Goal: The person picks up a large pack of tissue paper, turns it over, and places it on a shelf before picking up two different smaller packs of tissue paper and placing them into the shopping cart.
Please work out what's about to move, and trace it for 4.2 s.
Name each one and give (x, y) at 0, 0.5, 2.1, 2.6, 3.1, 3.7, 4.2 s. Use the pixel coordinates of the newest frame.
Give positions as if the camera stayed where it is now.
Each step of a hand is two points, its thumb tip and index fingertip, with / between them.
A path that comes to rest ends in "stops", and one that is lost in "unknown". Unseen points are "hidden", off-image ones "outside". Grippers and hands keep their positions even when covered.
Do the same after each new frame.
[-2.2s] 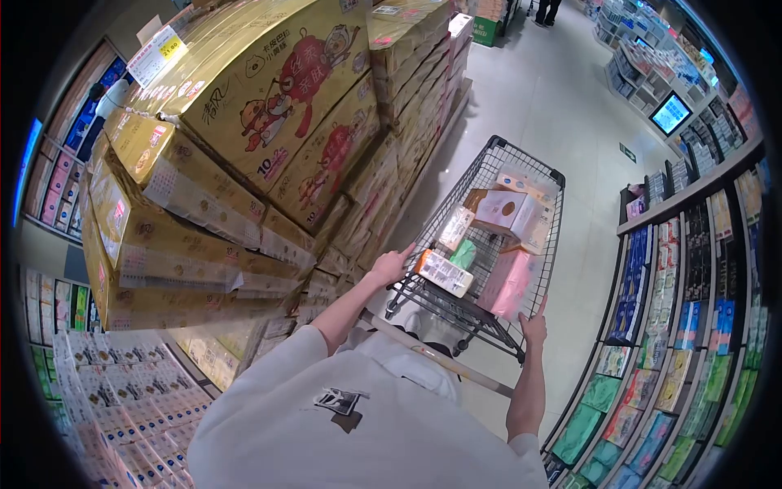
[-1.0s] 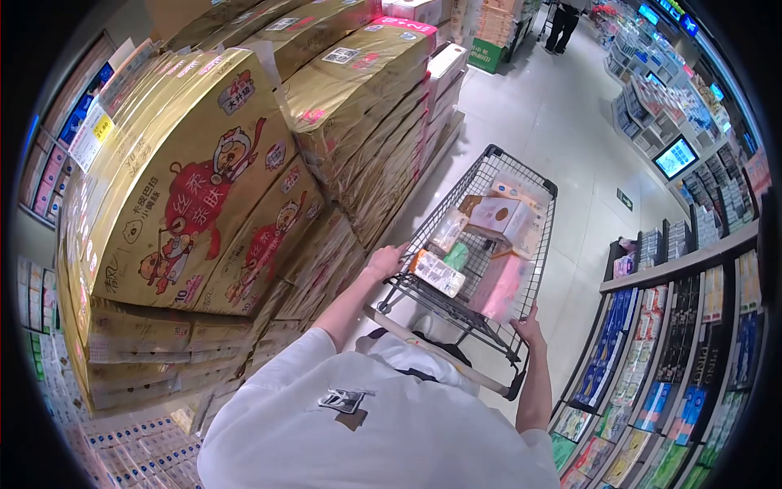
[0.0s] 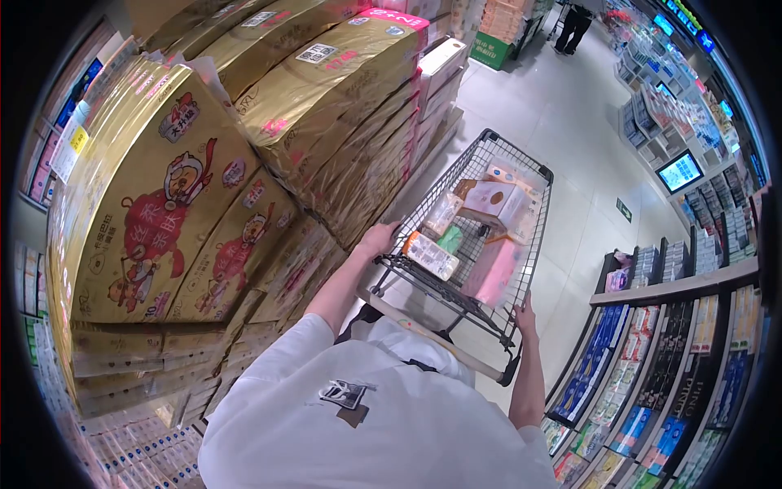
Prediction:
right hand: (514, 304)/(529, 289) (459, 386)/(462, 373) (451, 381)/(446, 372) unknown

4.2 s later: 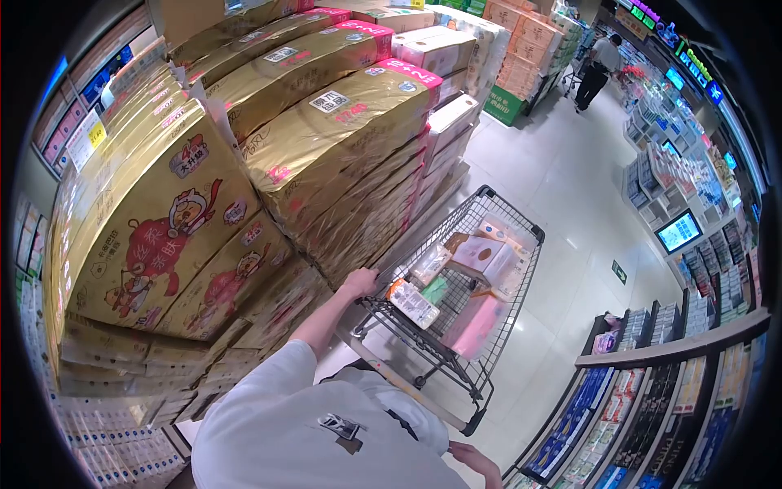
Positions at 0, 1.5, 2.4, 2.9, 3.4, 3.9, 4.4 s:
wire shopping cart: (453, 290) (506, 201) (540, 169) (558, 158) (571, 146) (576, 137) (583, 133)
pink, white and gold tissue pack: (483, 258) (483, 258) (483, 258) (483, 258) (556, 166) (552, 170) (582, 126)
left hand: (374, 283)/(375, 276) (435, 211)/(432, 208) (467, 184)/(468, 182) (490, 174)/(490, 172) (500, 173)/(501, 166) (513, 166)/(515, 160) (531, 155)/(526, 150)
right hand: (453, 450)/(446, 441) (527, 301)/(536, 294) (557, 267)/(562, 263) (573, 249)/(577, 252) (563, 180)/(563, 191) (557, 181)/(557, 190) (593, 139)/(587, 147)

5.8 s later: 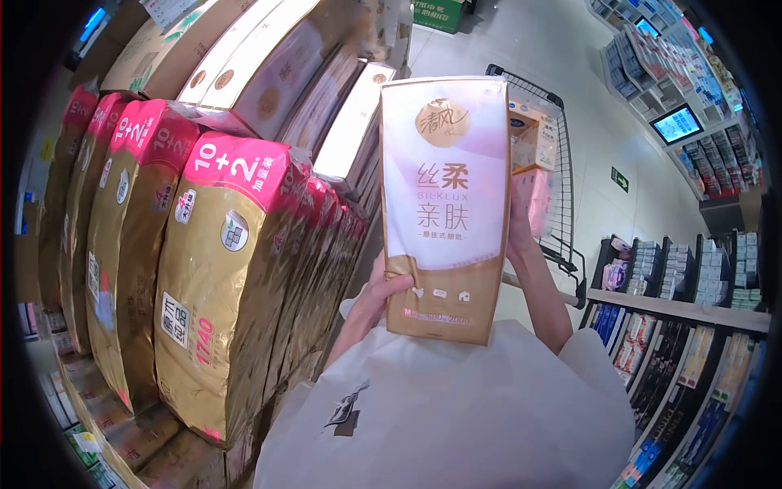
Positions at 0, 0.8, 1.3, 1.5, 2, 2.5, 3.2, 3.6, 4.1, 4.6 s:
pink, white and gold tissue pack: (444, 208) (487, 187) (503, 170) (502, 164) (493, 172) (466, 185) (414, 195) (441, 124) (354, 101) (345, 98)
left hand: (411, 280)/(410, 240) (461, 245)/(433, 185) (457, 263)/(436, 193) (441, 245)/(398, 194) (430, 278)/(388, 216) (417, 282)/(385, 238) (413, 229)/(402, 198) (407, 208)/(361, 179) (374, 197)/(335, 186) (367, 185)/(326, 173)
right hand: (509, 177)/(472, 175) (518, 185)/(517, 165) (559, 156)/(531, 147) (561, 160)/(531, 147) (560, 175)/(515, 157) (501, 172)/(478, 165) (480, 180)/(493, 119) (442, 127)/(406, 99) (349, 106)/(314, 104) (436, 150)/(436, 125)

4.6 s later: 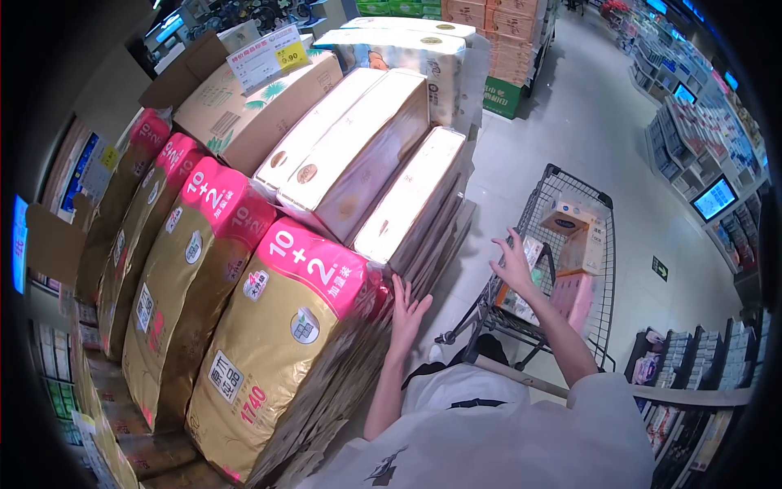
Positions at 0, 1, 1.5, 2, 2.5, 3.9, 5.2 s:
wire shopping cart: (552, 269) (565, 259) (578, 236) (576, 222) (580, 196) (558, 128) (515, 106)
left hand: (429, 297)/(391, 275) (510, 292)/(501, 283) (523, 245)/(525, 232) (523, 233)/(511, 232) (526, 199)/(525, 197) (525, 134)/(524, 133) (500, 129)/(497, 130)
right hand: (494, 263)/(497, 239) (610, 343)/(613, 334) (619, 298)/(622, 295) (620, 281)/(622, 281) (624, 248)/(626, 248) (606, 156)/(607, 163) (566, 107)/(567, 108)

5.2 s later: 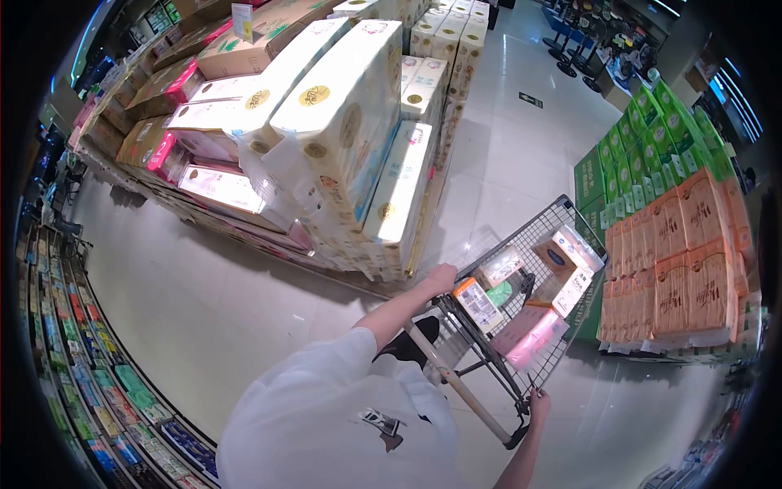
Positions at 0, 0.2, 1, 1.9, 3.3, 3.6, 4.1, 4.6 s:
wire shopping cart: (519, 306) (523, 289) (524, 231) (509, 216) (478, 131) stops
blue and cream capybara tissue pack: (342, 116) (342, 116) (342, 116) (342, 116) (342, 116) (349, 105) (386, 113) (427, 162)
left hand: (448, 282)/(451, 279) (451, 274)/(452, 269) (459, 246)/(460, 238) (468, 252)/(466, 245) (381, 205)/(398, 190) (346, 223)/(370, 189) (339, 217)/(352, 190) (354, 206)/(377, 182)
right hand: (534, 390)/(537, 390) (540, 378)/(548, 376) (565, 323)/(567, 325) (589, 290)/(589, 294) (489, 169)/(480, 150) (314, 136)/(299, 93) (391, 140)/(374, 86) (493, 122)/(471, 132)

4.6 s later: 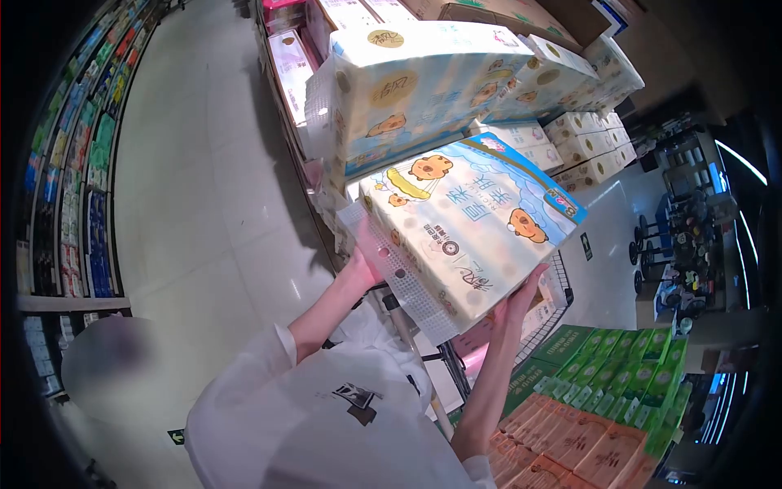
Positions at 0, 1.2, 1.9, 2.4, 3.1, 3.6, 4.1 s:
wire shopping cart: (519, 324) (519, 324) (519, 324) (519, 324) (519, 324) (519, 324) (556, 320)
blue and cream capybara tissue pack: (467, 226) (480, 276) (515, 412) (537, 367) (491, 333) (485, 325) (490, 318)
left hand: (370, 206)/(409, 203) (420, 235)/(460, 237) (490, 402)/(499, 390) (497, 359)/(499, 367) (489, 358)/(488, 355) (480, 340)/(478, 333) (464, 337)/(462, 332)
right hand: (547, 265)/(524, 246) (511, 369)/(509, 339) (506, 465)/(505, 444) (572, 380)/(582, 381) (501, 327)/(524, 338) (491, 325)/(517, 331) (483, 334)/(509, 337)

